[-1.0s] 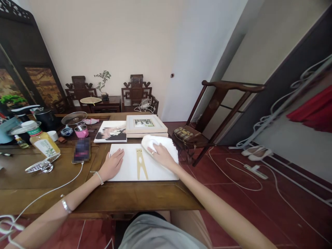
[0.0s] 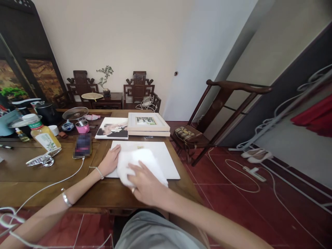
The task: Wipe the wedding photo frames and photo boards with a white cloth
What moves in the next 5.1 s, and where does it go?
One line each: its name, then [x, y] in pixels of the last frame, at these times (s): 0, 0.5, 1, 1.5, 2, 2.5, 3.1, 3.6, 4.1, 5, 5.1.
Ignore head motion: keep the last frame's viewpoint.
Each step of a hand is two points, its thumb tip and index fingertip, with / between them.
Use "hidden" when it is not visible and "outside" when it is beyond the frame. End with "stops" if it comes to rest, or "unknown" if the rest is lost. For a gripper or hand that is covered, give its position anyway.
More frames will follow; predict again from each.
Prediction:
white cloth: [139, 165] [140, 144] [140, 154] [126, 143] [167, 147] [178, 161] [162, 152] [193, 154] [166, 172] stops
large dark wedding photo board with white back: [143, 160] [142, 160] [140, 159] [141, 160] [143, 159] [143, 159] [141, 155] [152, 139] [132, 171] [109, 175] [107, 175]
left hand: [119, 153]/[124, 148] [119, 149]/[123, 145] [120, 149]/[122, 144] [122, 154]/[125, 148] [121, 155]/[125, 149] [119, 150]/[115, 142] [107, 137]/[112, 131] [109, 154]/[101, 141] [111, 198]/[112, 184] unknown
right hand: [131, 185]/[127, 181] [129, 152]/[127, 150] [137, 171]/[138, 172] [118, 136]/[120, 139] [159, 145]/[160, 149] [172, 162]/[180, 171] [156, 169]/[162, 171] [162, 152]/[166, 147] [151, 151]/[151, 147] [149, 150]/[150, 156] [136, 143]/[135, 142]

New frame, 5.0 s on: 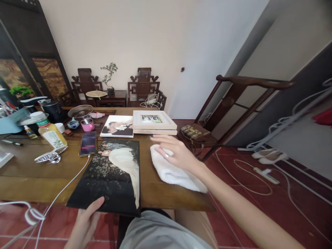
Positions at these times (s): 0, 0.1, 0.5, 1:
large dark wedding photo board with white back: [114, 173] [112, 173] [112, 169] [111, 162]
right hand: [156, 149]/[158, 155] [142, 142]/[141, 141] [118, 136]/[116, 128] [115, 126]/[109, 123]

